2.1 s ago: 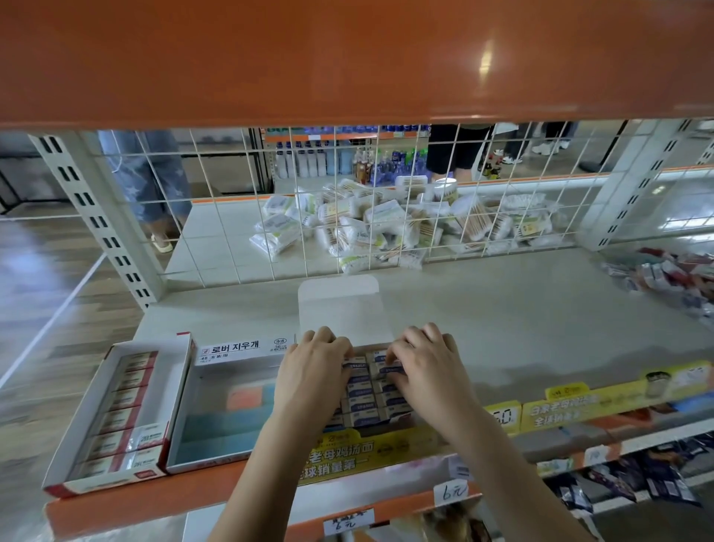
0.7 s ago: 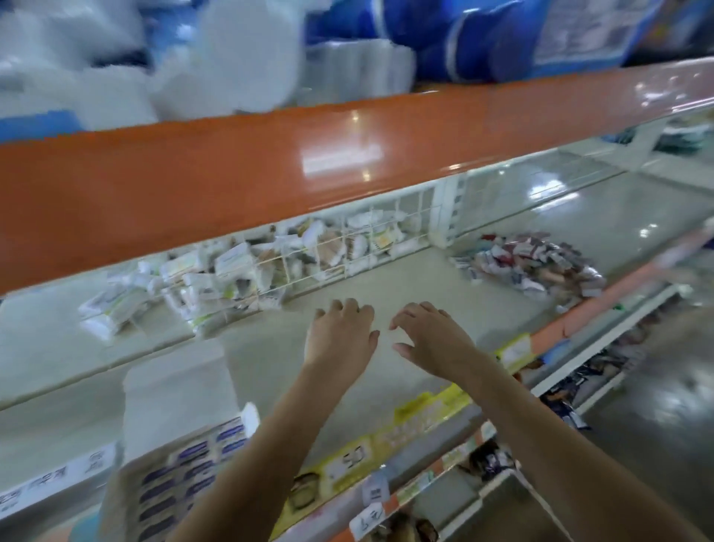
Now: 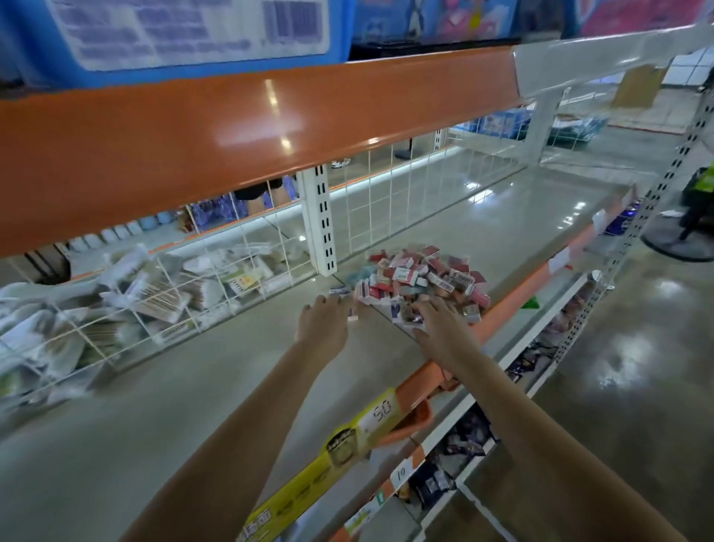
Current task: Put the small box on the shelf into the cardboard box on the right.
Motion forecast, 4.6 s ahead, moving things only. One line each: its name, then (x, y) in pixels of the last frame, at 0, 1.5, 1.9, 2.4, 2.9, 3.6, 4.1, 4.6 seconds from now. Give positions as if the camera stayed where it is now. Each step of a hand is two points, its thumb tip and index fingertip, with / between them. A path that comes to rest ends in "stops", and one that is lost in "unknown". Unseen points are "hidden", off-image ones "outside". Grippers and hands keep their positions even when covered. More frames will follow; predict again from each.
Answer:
blue-and-white boxed eraser: (351, 317) (69, 489) outside outside outside outside outside outside
blue-and-white boxed eraser: hidden (142, 442) outside outside outside outside stops
left hand: (338, 317)/(347, 301) (64, 499)/(62, 480) outside outside outside outside outside outside
right hand: (414, 324)/(414, 300) (147, 452)/(142, 427) outside outside outside outside outside outside

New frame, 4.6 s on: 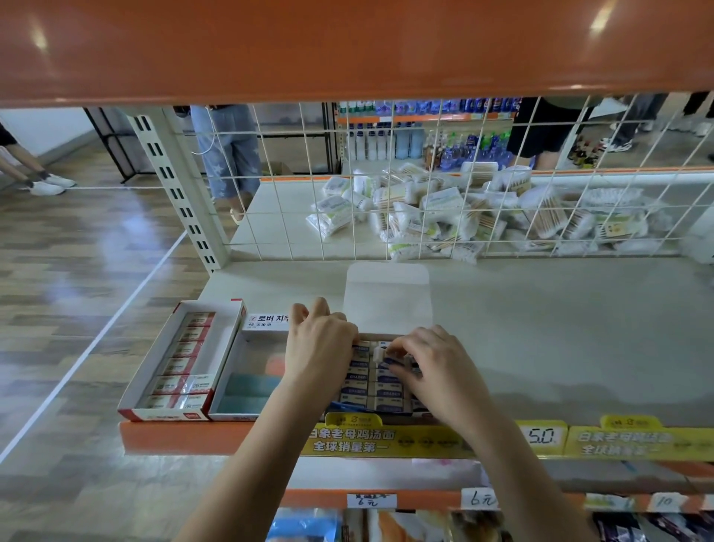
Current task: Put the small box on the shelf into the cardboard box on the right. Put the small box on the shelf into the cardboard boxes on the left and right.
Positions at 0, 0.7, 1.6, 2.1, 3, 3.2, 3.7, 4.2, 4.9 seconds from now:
red-and-white boxed eraser: hidden hidden hidden hidden outside outside outside (565, 295) (278, 330)
pink eraser: hidden hidden hidden hidden hidden hidden outside (614, 286) (320, 319)
left hand: (354, 328)/(352, 333) (350, 334)/(354, 330) (508, 311)/(499, 297) outside outside outside outside (548, 307)/(567, 280) (273, 348)/(269, 319)
right hand: (386, 365)/(386, 346) (379, 352)/(376, 338) (501, 315)/(494, 294) outside outside outside outside (613, 287)/(594, 280) (323, 312)/(312, 308)

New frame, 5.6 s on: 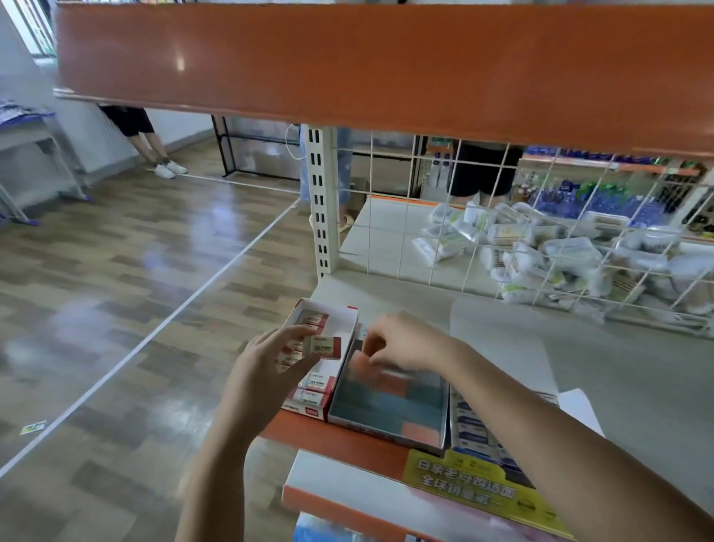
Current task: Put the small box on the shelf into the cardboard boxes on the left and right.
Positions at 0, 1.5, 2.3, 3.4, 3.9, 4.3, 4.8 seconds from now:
red-and-white boxed eraser: (322, 346) (326, 361) (324, 363) hidden hidden hidden hidden
left hand: (314, 359)/(314, 330) (321, 357)/(330, 343) (331, 369)/(337, 353) (604, 344)/(595, 317) outside outside outside
right hand: (368, 359)/(362, 351) (342, 349)/(359, 361) (342, 350)/(357, 358) (614, 350)/(603, 317) outside outside outside

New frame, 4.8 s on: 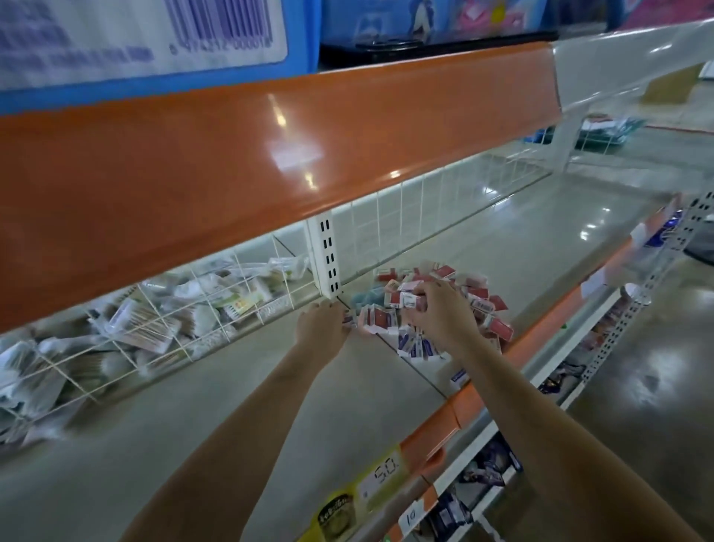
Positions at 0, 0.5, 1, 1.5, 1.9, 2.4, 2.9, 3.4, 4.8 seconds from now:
blue-and-white boxed eraser: (348, 320) (325, 335) (174, 437) outside outside hidden hidden hidden outside
red-and-white boxed eraser: (411, 300) (397, 298) (222, 416) outside outside hidden outside outside outside
left hand: (347, 319)/(340, 306) (327, 337)/(324, 334) (178, 443)/(176, 432) outside outside unknown
right hand: (405, 306)/(414, 296) (405, 301)/(402, 287) (231, 429)/(226, 401) outside outside outside outside outside outside

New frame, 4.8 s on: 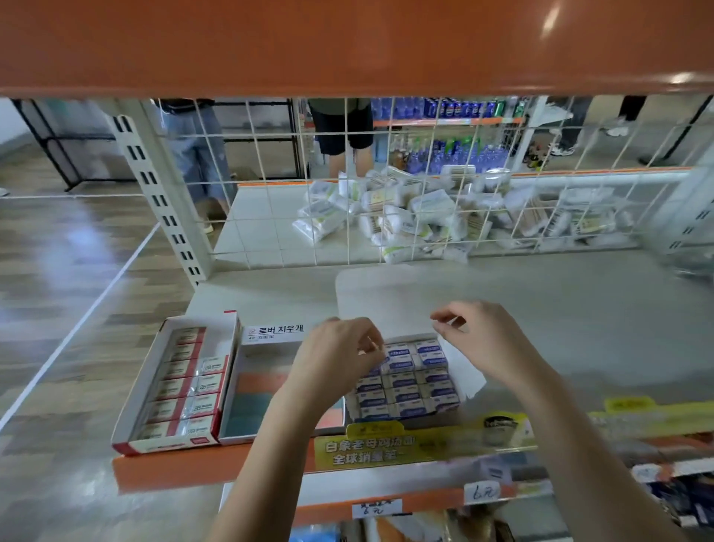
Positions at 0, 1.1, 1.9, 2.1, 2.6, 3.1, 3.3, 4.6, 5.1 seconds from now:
blue-and-white boxed eraser: (374, 353) (368, 361) (376, 367) hidden hidden hidden hidden hidden hidden
blue-and-white boxed eraser: hidden hidden hidden hidden hidden hidden hidden outside (713, 327)
left hand: (386, 344)/(385, 337) (378, 361)/(373, 342) (393, 360)/(381, 344) (388, 353)/(379, 346) (509, 310)/(502, 297) outside outside outside (710, 320)/outside
right hand: (434, 321)/(428, 314) (450, 335)/(439, 318) (452, 336)/(435, 319) (450, 339)/(434, 322) (517, 320)/(510, 305) outside outside outside outside

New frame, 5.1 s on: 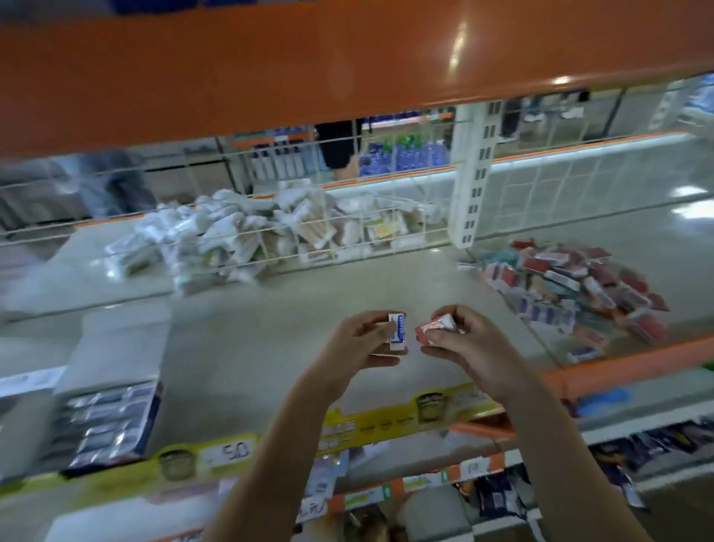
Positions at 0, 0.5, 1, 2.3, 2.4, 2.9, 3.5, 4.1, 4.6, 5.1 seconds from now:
blue-and-white boxed eraser: (397, 331) (197, 371) outside outside outside outside (98, 426) (107, 425) (108, 428) hidden
red-and-white boxed eraser: (435, 329) (223, 354) outside outside outside outside outside outside outside hidden
left hand: (394, 324)/(406, 316) (193, 374)/(191, 368) outside outside outside outside (96, 417)/(95, 412) (116, 414)/(126, 396) (115, 409)/(123, 402) (233, 318)/(248, 305)
right hand: (424, 332)/(428, 325) (239, 354)/(230, 350) outside outside outside (7, 352)/(14, 347) (150, 378)/(160, 362) (140, 384)/(151, 361) (138, 384)/(150, 363) (258, 350)/(269, 324)

